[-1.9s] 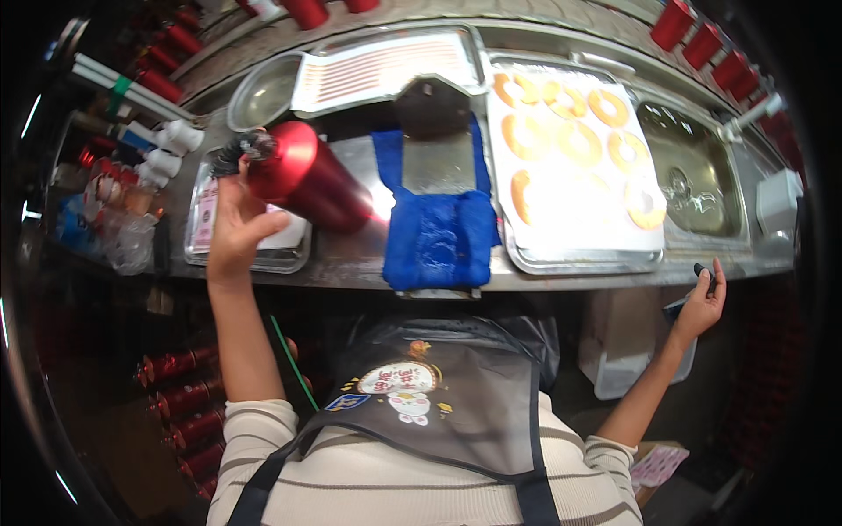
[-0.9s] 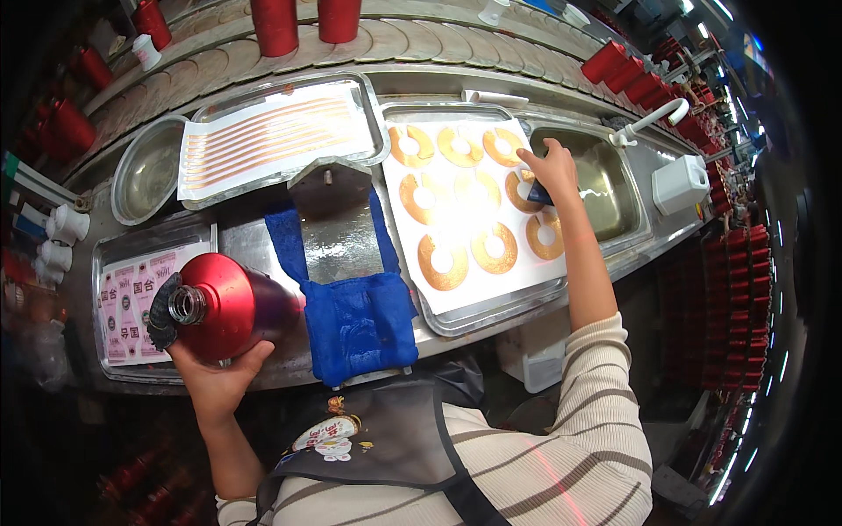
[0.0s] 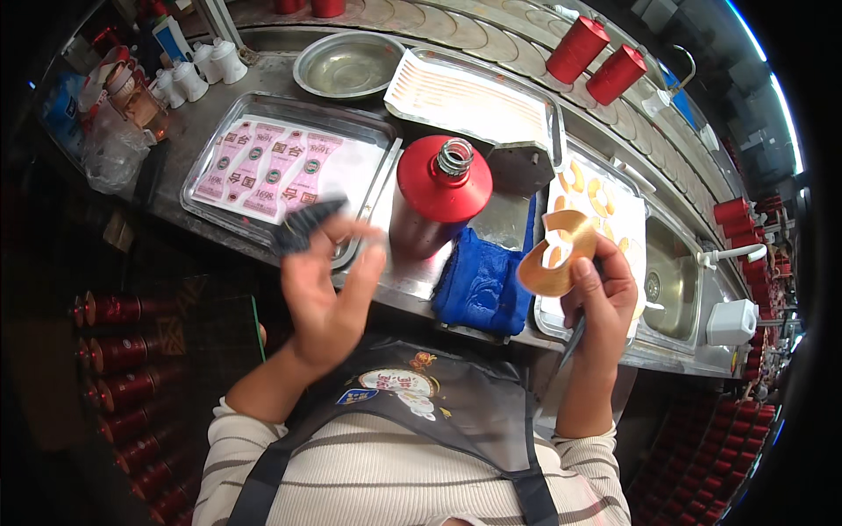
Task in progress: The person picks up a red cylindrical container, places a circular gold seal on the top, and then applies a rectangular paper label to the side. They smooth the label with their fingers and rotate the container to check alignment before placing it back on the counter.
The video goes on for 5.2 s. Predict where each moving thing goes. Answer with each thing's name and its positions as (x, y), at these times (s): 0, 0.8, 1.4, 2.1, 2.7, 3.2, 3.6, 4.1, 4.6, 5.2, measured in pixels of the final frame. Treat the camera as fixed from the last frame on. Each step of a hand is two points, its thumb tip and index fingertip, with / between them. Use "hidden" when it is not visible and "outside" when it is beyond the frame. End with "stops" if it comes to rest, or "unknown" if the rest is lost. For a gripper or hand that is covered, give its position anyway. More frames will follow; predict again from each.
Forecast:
gold ring-shaped seal: (558, 255) (468, 183) (458, 185) (453, 187) stops
dark plastic scraper: (574, 339) (517, 237) (499, 261) (499, 263) stops
left hand: (378, 257)/(367, 221) (421, 213)/(383, 167) (423, 195)/(406, 144) (426, 196)/(403, 143) unknown
right hand: (579, 260)/(576, 234) (495, 159)/(502, 110) (465, 199)/(500, 125) (480, 193)/(493, 129) (474, 185)/(485, 126) (461, 202)/(487, 131) (471, 191)/(492, 128) (472, 191)/(482, 128) (467, 190)/(481, 123) (463, 198)/(482, 131)

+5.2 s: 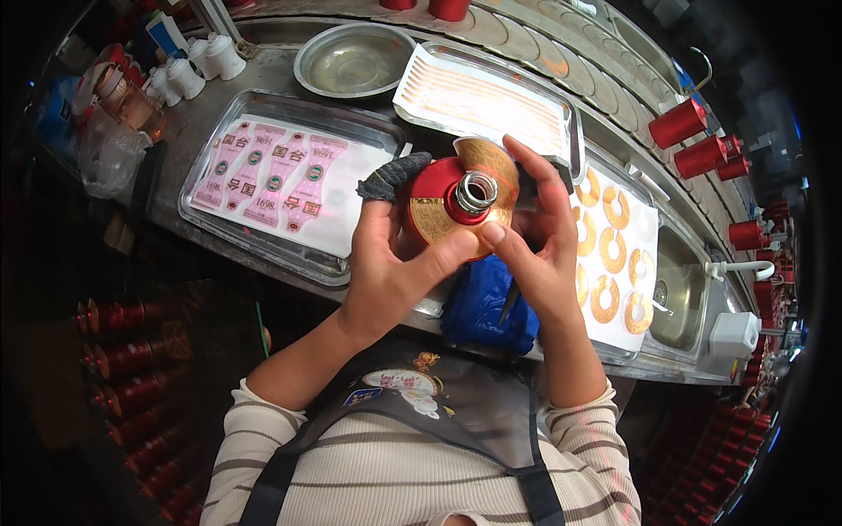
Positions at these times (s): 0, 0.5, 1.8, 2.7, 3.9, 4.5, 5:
red cylindrical bottle: (453, 214) (457, 215) (442, 227) stops
gold ring-shaped seal: (466, 208) (473, 207) (441, 198) (443, 222) (440, 230) stops
dark plastic scraper: (510, 299) (509, 294) (504, 284) (509, 289) (500, 313) (499, 317) (499, 309)
left hand: (467, 232)/(430, 161) (473, 285)/(428, 188) (463, 281)/(428, 228) (444, 282)/(432, 166) (428, 246)/(441, 174) (444, 255)/(445, 171) (448, 255)/(450, 173)
right hand: (483, 226)/(506, 149) (482, 222)/(510, 146) (474, 201)/(477, 130) (480, 210)/(494, 132) (462, 242)/(474, 194) (466, 248)/(476, 199) (464, 234)/(468, 195)

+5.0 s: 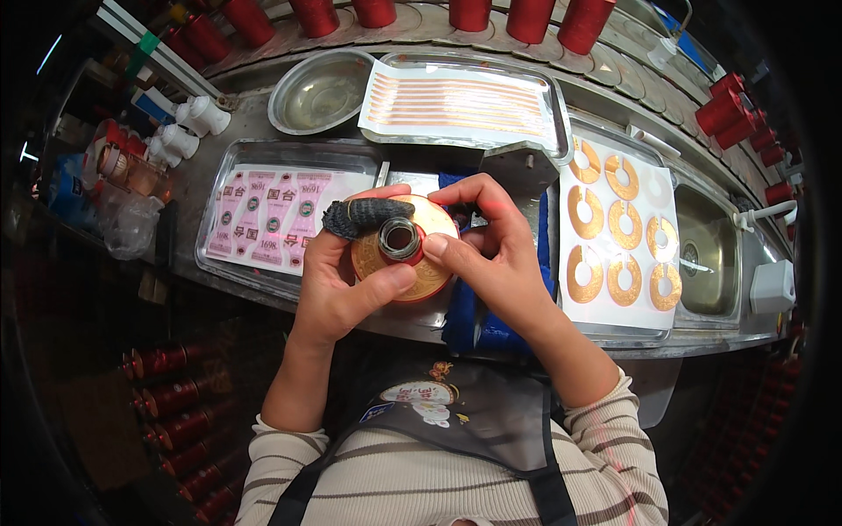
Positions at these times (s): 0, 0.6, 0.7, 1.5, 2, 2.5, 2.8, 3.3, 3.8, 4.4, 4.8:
red cylindrical bottle: (405, 251) (407, 250) (408, 247) (409, 248) (399, 282) (435, 246) (442, 248) (438, 233) (442, 228) (455, 223) (460, 221)
gold ring-shaped seal: (405, 249) (410, 246) (413, 243) (416, 240) (417, 241) (448, 232) (454, 232) (448, 220) (449, 212) (472, 207) (473, 205)
dark plastic scraper: (482, 317) (486, 323) (486, 323) (501, 198) (529, 176) (468, 283) (494, 261) (436, 282) (452, 297) (483, 265) (493, 258)
left hand: (410, 274)/(403, 192) (418, 299)/(405, 196) (420, 297)/(408, 200) (425, 267)/(418, 203) (430, 265)/(421, 212) (465, 287)/(443, 202) (478, 290)/(436, 200) (485, 263)/(420, 204) (495, 259)/(410, 196) (488, 290)/(433, 181) (501, 278)/(416, 188)
right hand: (431, 248)/(433, 207) (433, 271)/(440, 207) (434, 267)/(441, 206) (492, 184)/(503, 157) (528, 158)/(535, 144) (485, 302)/(457, 302) (501, 271)/(502, 273) (466, 299)/(437, 301) (453, 302)/(447, 300) (467, 267)/(474, 262) (473, 267)/(483, 256)

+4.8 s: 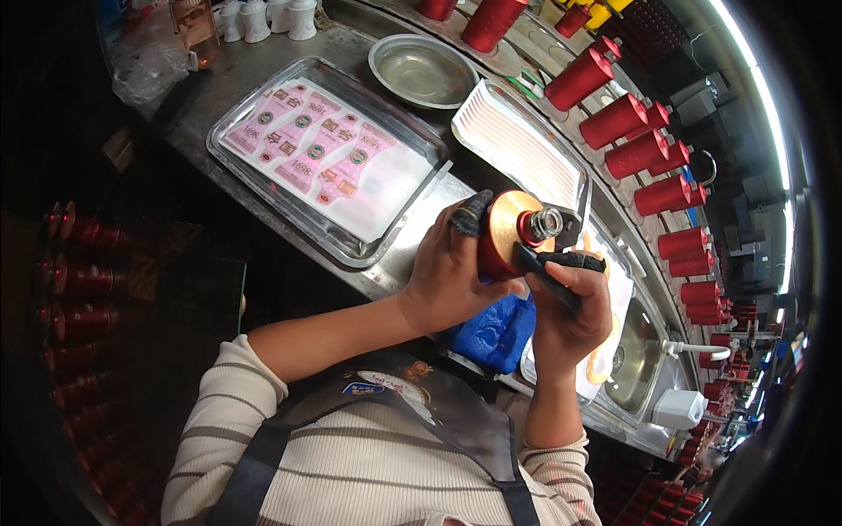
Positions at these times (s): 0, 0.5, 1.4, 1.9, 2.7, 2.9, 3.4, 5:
red cylindrical bottle: (504, 239) (503, 237) (508, 233) (494, 232) (495, 255) (498, 251) (496, 251) (508, 236)
gold ring-shaped seal: (521, 233) (520, 229) (521, 225) (507, 226) (513, 253) (516, 248) (514, 246) (528, 225)
dark plastic scraper: (546, 275) (550, 273) (500, 284) (548, 270) (532, 193) (556, 202) (544, 204) (581, 267)
left hand: (510, 298)/(483, 197) (510, 296)/(498, 194) (515, 276)/(492, 203) (498, 274)/(500, 196) (494, 311)/(498, 217) (492, 305)/(495, 221) (493, 301)/(488, 207) (512, 278)/(503, 210)
right hand: (521, 277)/(545, 269) (526, 279)/(550, 268) (497, 303)/(498, 288) (542, 258)/(561, 247) (517, 178)/(527, 166) (550, 186)/(554, 173) (534, 189)/(539, 176) (587, 251)/(589, 250)

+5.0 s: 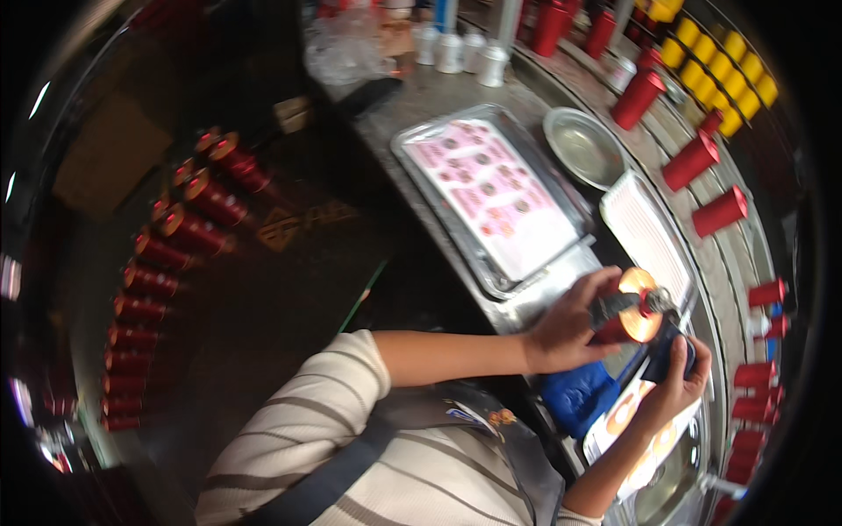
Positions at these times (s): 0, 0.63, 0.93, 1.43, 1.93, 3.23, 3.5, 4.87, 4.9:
red cylindrical bottle: (624, 309) (627, 297) (614, 380) (606, 368) (607, 374) (609, 378) (610, 378) (600, 372) (598, 375)
gold ring-shaped seal: (641, 304) (655, 265) (662, 333) (654, 327) hidden hidden hidden hidden hidden
dark plastic scraper: (668, 355) (649, 384) (602, 433) (585, 426) (585, 435) (589, 435) (588, 436) (584, 428) (582, 433)
pink label with gold lettering: (450, 143) (450, 143) (450, 143) (450, 143) (450, 143) (439, 141) (443, 135) (565, 146) (571, 144)
left hand: (613, 347)/(627, 284) (632, 341)/(634, 259) (650, 371)/(632, 327) (640, 367)/(627, 313) (523, 233)/(534, 210) (471, 122)/(472, 111) (464, 104)/(466, 97) (574, 114)/(571, 111) (578, 116)/(576, 112)
right hand: (677, 341)/(679, 341) (660, 380)/(665, 371) (549, 441)/(625, 399) (559, 419)/(617, 391) (563, 417)/(615, 393) (566, 419)/(610, 397) (568, 418)/(612, 396) (554, 423)/(618, 395) (555, 421)/(619, 395)

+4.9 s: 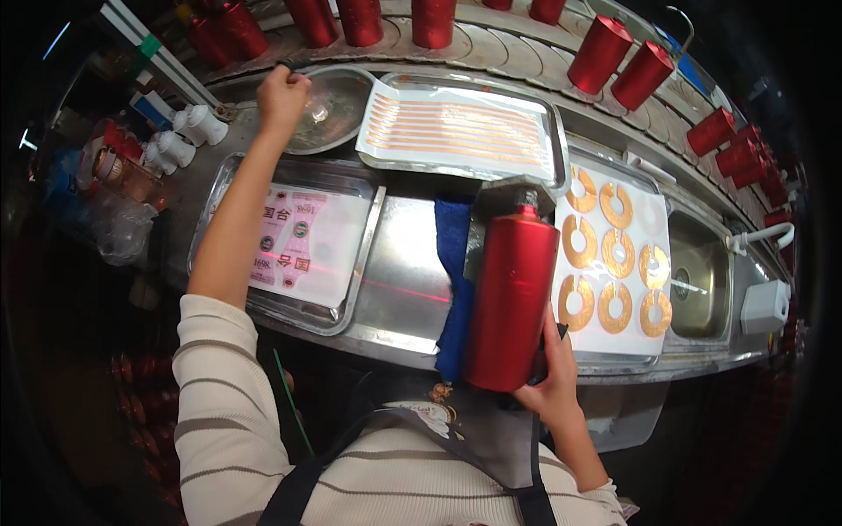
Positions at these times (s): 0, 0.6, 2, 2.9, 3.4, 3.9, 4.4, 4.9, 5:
red cylindrical bottle: (510, 300) (503, 284) (510, 296) stops
dark plastic scraper: (538, 367) (533, 356) (552, 318) (548, 323) (546, 326) (548, 321) (560, 335) (551, 346) (556, 343)
pink label with gold lettering: (316, 110) (453, 374) (522, 315) (517, 306) (516, 307) (515, 307) (516, 312) (521, 315) (523, 318)
left hand: (302, 81)/(297, 79) (390, 245)/(392, 222) (502, 360)/(511, 287) (495, 383)/(479, 270) (500, 364)/(516, 291) (498, 360)/(506, 283) (489, 356)/(494, 278) stops
right hand: (504, 373)/(549, 303) (511, 360)/(542, 295) (508, 331)/(530, 246) (501, 351)/(527, 272) (507, 337)/(532, 253) (508, 334)/(532, 247) (518, 351)/(544, 263) (511, 369)/(537, 274) (516, 362)/(540, 269)

